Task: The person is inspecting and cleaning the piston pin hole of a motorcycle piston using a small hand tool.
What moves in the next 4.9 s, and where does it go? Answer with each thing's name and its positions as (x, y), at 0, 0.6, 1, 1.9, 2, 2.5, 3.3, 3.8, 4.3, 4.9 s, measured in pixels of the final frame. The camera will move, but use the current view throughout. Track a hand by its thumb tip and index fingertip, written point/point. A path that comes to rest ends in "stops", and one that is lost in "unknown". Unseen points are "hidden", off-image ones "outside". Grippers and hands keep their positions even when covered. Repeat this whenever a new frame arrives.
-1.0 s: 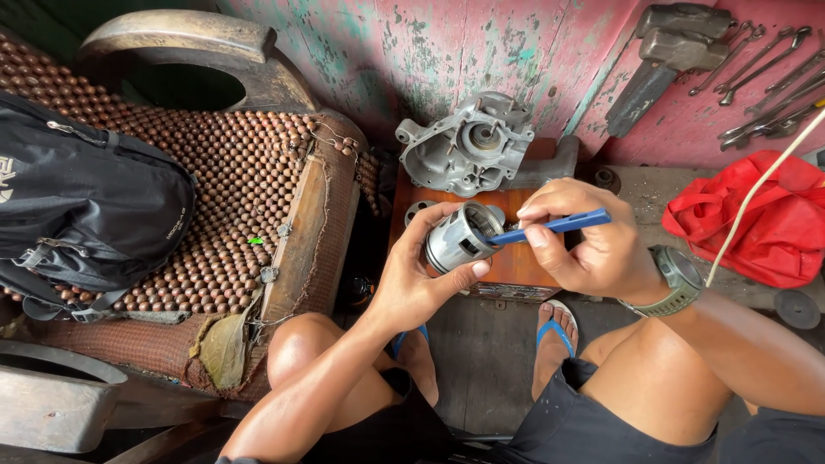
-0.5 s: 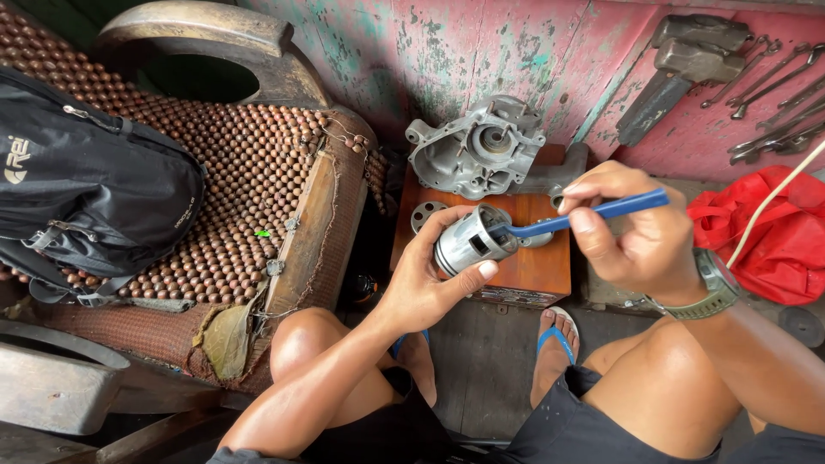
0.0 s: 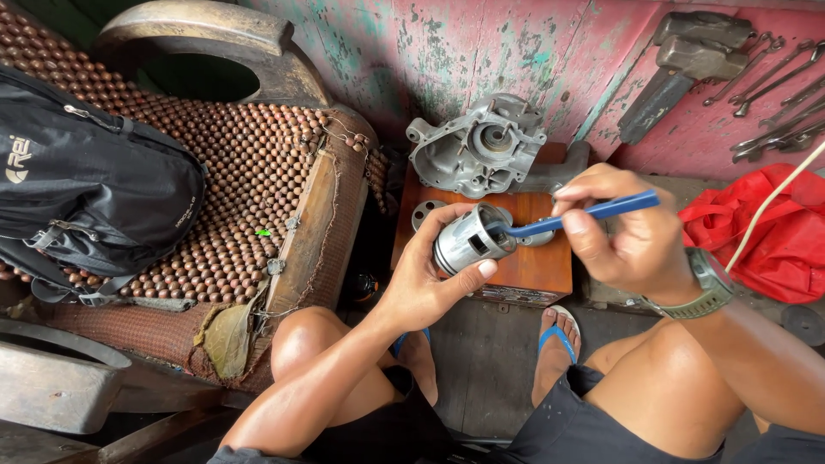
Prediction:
blue toothbrush: (577, 217) (584, 216) (585, 216) (579, 222) (559, 234) (587, 225) (589, 222) (581, 221) (562, 233) (589, 221)
right hand: (568, 215)/(563, 195) (583, 210)/(579, 195) (589, 210)/(583, 195) (572, 217)/(567, 205) (550, 231)/(548, 216) (582, 213)/(575, 209) (584, 208)/(578, 201) (573, 210)/(566, 197) (551, 227)/(545, 215) (583, 212)/(574, 197)

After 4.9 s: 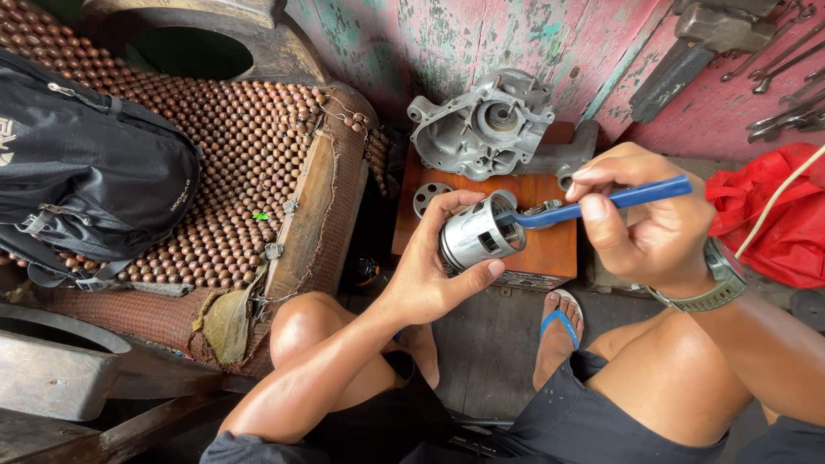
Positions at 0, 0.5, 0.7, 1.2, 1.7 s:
blue toothbrush: (598, 204) (576, 219) (599, 210) (579, 215) (574, 220)
right hand: (593, 194)/(583, 178) (562, 214)/(558, 193) (591, 203)/(589, 182) (567, 211)/(561, 193) (563, 219)/(559, 195)

